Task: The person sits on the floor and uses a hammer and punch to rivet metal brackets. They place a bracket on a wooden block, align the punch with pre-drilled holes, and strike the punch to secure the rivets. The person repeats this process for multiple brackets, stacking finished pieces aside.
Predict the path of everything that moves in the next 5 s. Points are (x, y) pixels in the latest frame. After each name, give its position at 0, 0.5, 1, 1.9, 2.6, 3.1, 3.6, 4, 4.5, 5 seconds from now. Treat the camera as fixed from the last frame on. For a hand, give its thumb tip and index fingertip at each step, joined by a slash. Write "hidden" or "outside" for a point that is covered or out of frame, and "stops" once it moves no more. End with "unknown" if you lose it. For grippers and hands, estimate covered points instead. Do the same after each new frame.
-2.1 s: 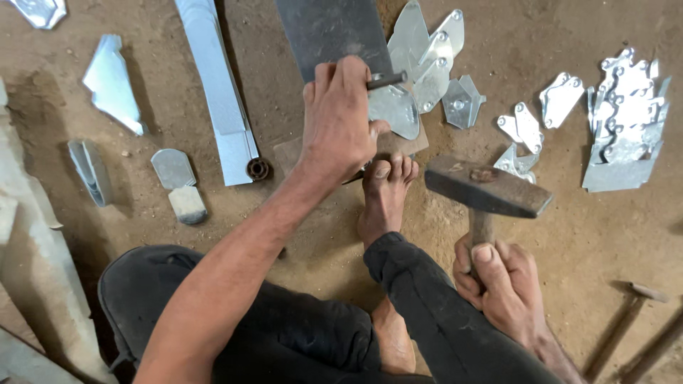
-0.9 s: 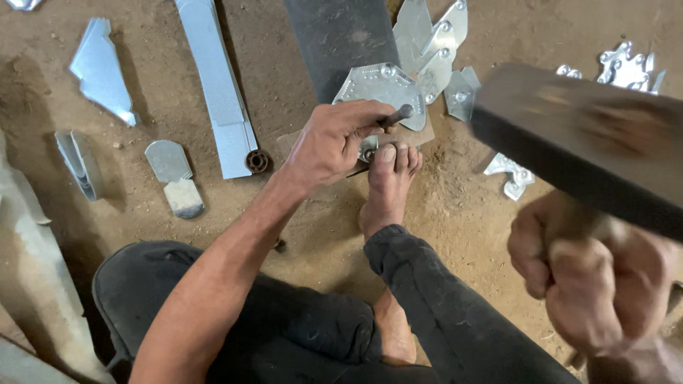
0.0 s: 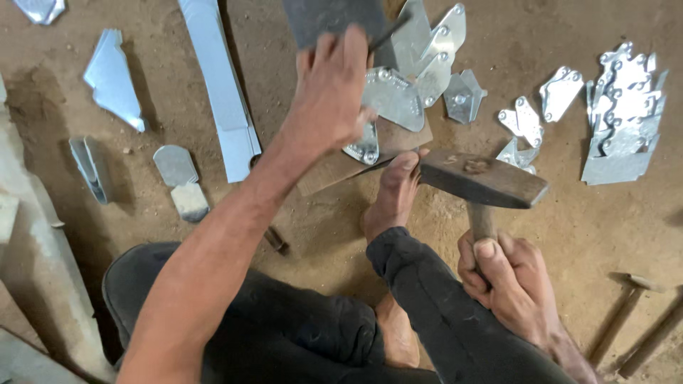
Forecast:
large wooden-handled hammer: (481, 208) (500, 208) (478, 191) (518, 176) (504, 209) (491, 204) (521, 198) (566, 184) (441, 142) (451, 250)
steel punch: (386, 34) (315, 38) (386, 118) (386, 115) (389, 106) (335, 61) (368, 119) (369, 110) (363, 109) (350, 119)
V-shaped metal bracket: (381, 103) (364, 134) (367, 146) (366, 143) (365, 152) (364, 141) (365, 150) (367, 146) (367, 146) (361, 139)
left hand: (372, 100)/(359, 64) (344, 78)/(345, 68) (373, 127)/(390, 118) (360, 123)/(384, 112) (359, 135)/(362, 122) (336, 93)/(348, 79) (345, 128)/(372, 118) (346, 120)/(373, 110) (342, 114)/(369, 103) (334, 136)/(314, 108)
right hand: (489, 245)/(476, 274) (505, 239)/(482, 265) (489, 229)/(481, 259) (485, 196)/(480, 215) (509, 239)/(482, 260) (500, 239)/(476, 262) (494, 227)/(487, 238) (502, 193)/(487, 218) (460, 195)/(460, 218) (433, 184)/(444, 156)

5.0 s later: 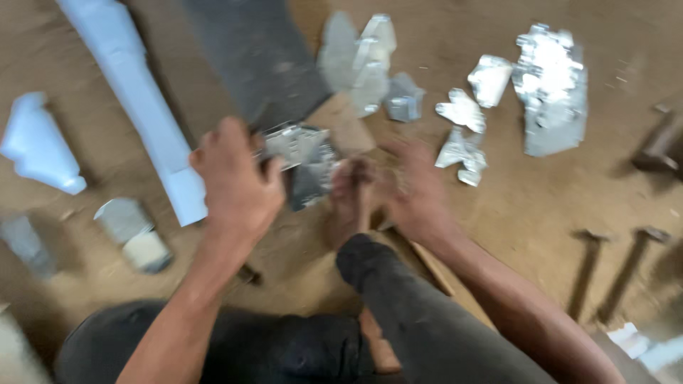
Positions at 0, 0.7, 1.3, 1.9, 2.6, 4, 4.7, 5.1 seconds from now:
large wooden-handled hammer: (416, 251) (416, 251) (416, 251) (416, 251) (416, 219) (397, 109) (405, 111) (400, 124)
steel punch: (290, 139) (278, 153) (250, 137) (277, 87) (249, 82) (326, 118) (332, 121) (332, 133)
flat wooden block: (339, 126) (322, 145) (322, 124) (321, 101) (310, 143) stops
V-shaped metal bracket: (301, 158) (495, 206) stops
V-shaped metal bracket: (363, 87) (363, 87) (355, 92) (300, 155) (302, 170) (289, 177) stops
left hand: (277, 158)/(249, 136) (307, 199)/(273, 138) (296, 186)/(261, 115) (315, 160)/(264, 103) (278, 109)/(274, 90) (316, 127)/(325, 114) (314, 133)/(328, 118) (313, 141)/(331, 132)
right hand: (388, 184)/(392, 156) (354, 184)/(362, 167) (370, 87)/(371, 71) (343, 111)/(353, 88) (421, 234)/(425, 218) (416, 138)/(425, 144) (427, 143)/(438, 158) (426, 149)/(440, 169)

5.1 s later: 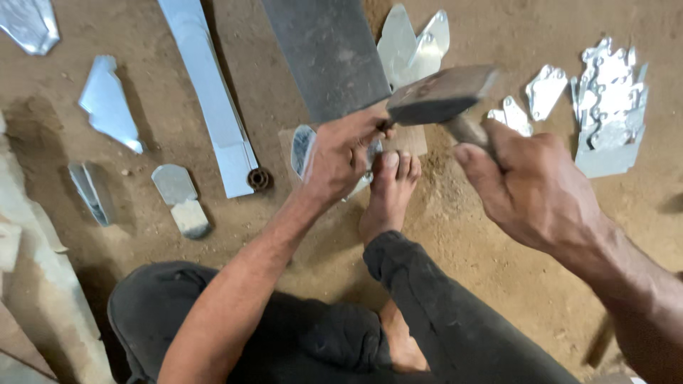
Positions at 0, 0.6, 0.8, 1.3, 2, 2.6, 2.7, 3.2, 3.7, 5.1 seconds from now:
large wooden-handled hammer: (461, 124) (546, 136) (481, 125) (593, 154) (491, 218) (487, 213) (478, 212) (535, 167) (535, 183) (568, 199)
steel punch: (384, 126) (395, 125) (355, 96) (387, 119) (297, 71) (359, 92) (387, 119) (395, 134) (400, 139) (390, 127)
V-shaped metal bracket: (336, 165) (336, 167) (350, 167) (345, 173) (349, 170) (349, 170) (348, 178) stops
left hand: (364, 132)/(384, 125) (370, 132)/(388, 119) (360, 118)/(374, 111) (371, 129)/(390, 118) (347, 107)/(335, 86) (357, 121)/(370, 107) (374, 131)/(391, 121) (362, 147)/(394, 126) (361, 151)/(392, 132) (366, 137)/(392, 125)
right hand: (485, 153)/(494, 175) (496, 154)/(493, 173) (485, 160)/(485, 175) (558, 168)/(531, 198) (480, 227)/(467, 249) (483, 236)/(471, 260) (472, 233)/(470, 258) (513, 186)/(504, 206) (490, 194)/(489, 210) (568, 232)/(536, 253)

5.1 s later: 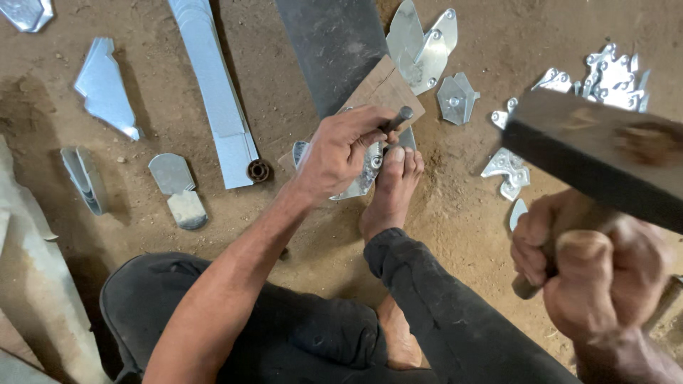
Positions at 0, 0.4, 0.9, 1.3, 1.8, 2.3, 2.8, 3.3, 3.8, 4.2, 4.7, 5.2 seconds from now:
large wooden-handled hammer: (592, 197) (594, 205) (488, 164) (448, 201) (440, 201) (433, 201) (426, 201) (429, 196) (453, 198) (485, 118) (463, 101) (458, 91)
steel punch: (397, 122) (401, 133) (400, 134) hidden hidden hidden (290, 65) (288, 56) (367, 88) (377, 93) (381, 94) (381, 98)
flat wooden block: (376, 98) (376, 98) (376, 98) (376, 98) (357, 119) (384, 110) (390, 111) (389, 126) stops
V-shaped metal bracket: (350, 173) (350, 173) (351, 171) (353, 159) (305, 100) (339, 106) (345, 117) (350, 124) (351, 117) stops
left hand: (373, 132)/(400, 120) (373, 140)/(403, 126) (371, 137)/(398, 125) (353, 136)/(332, 96) (322, 101)/(299, 76) (355, 90)/(332, 65) (331, 108)/(304, 86) (323, 83)/(316, 61) (365, 95)/(375, 85) (364, 97)/(377, 82) (360, 102)/(379, 85) (362, 105)/(382, 89)
right hand: (582, 231)/(547, 252) (547, 200)/(516, 223) (492, 203)/(482, 222) (442, 193)/(455, 177) (359, 98)/(361, 71) (361, 131)/(377, 87) (357, 137)/(383, 83) (428, 176)/(446, 167) (455, 216)/(459, 214) (467, 142)/(463, 158) (473, 131)/(467, 139) (475, 131)/(477, 157)

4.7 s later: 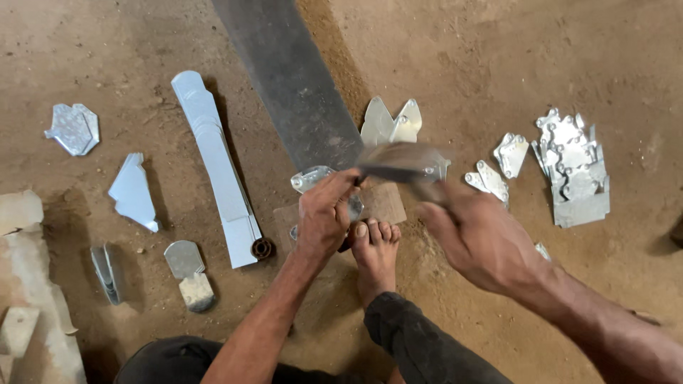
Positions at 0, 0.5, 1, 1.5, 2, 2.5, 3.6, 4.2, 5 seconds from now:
large wooden-handled hammer: (422, 183) (418, 174) (429, 174) (435, 178) (461, 181) (423, 191) (442, 255) (457, 221) (452, 216)
steel punch: (360, 178) (361, 181) (365, 181) (344, 175) (360, 179) (356, 182) (364, 192) (379, 194) (381, 199)
V-shaped metal bracket: (334, 199) (333, 199) (331, 198) (338, 204) (333, 201) (333, 201) (329, 217) stops
left hand: (343, 186)/(357, 171) (345, 189)/(360, 174) (345, 190)/(361, 174) (342, 182)/(353, 171) (347, 189)/(360, 176) (345, 184)/(355, 174) (350, 201)/(365, 185) (344, 207)/(373, 188) (346, 210)/(370, 195)
right hand: (439, 204)/(439, 210) (443, 203)/(452, 224) (445, 209)/(450, 223) (457, 210)/(460, 229) (466, 193)/(438, 209) (439, 221)/(443, 249) (453, 279)/(455, 303) (485, 238)/(467, 241) (472, 241)/(465, 254)

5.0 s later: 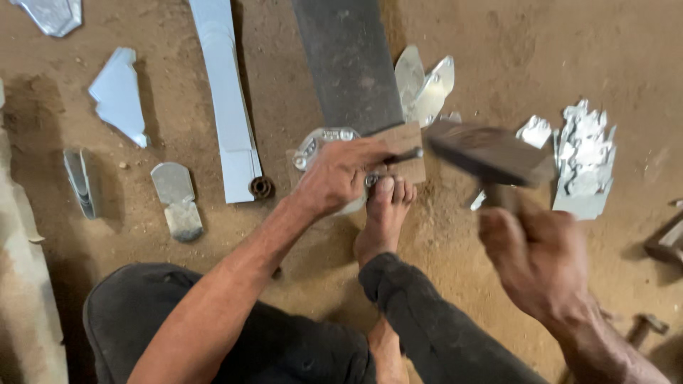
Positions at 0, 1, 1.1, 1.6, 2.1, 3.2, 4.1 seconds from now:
large wooden-handled hammer: (499, 183) (500, 191) (502, 179) (468, 176) (439, 240) (466, 253) (466, 253)
steel punch: (402, 157) (398, 155) (397, 153) (403, 145) (409, 138) hidden (413, 149)
V-shaped metal bracket: (339, 163) (342, 167) (342, 166) (340, 167) (342, 192) (337, 169) (328, 141)
left hand: (362, 162)/(392, 151) (361, 157)/(398, 148) (363, 156)/(398, 151) (357, 162)/(393, 156) (378, 172)/(396, 145) (341, 174)/(318, 127) (392, 156)/(395, 124)
right hand: (495, 216)/(481, 228) (510, 227)/(494, 249) (496, 217)/(484, 243) (470, 223)/(468, 248) (420, 258)/(430, 266) (366, 103)/(369, 98) (419, 151)/(422, 131)

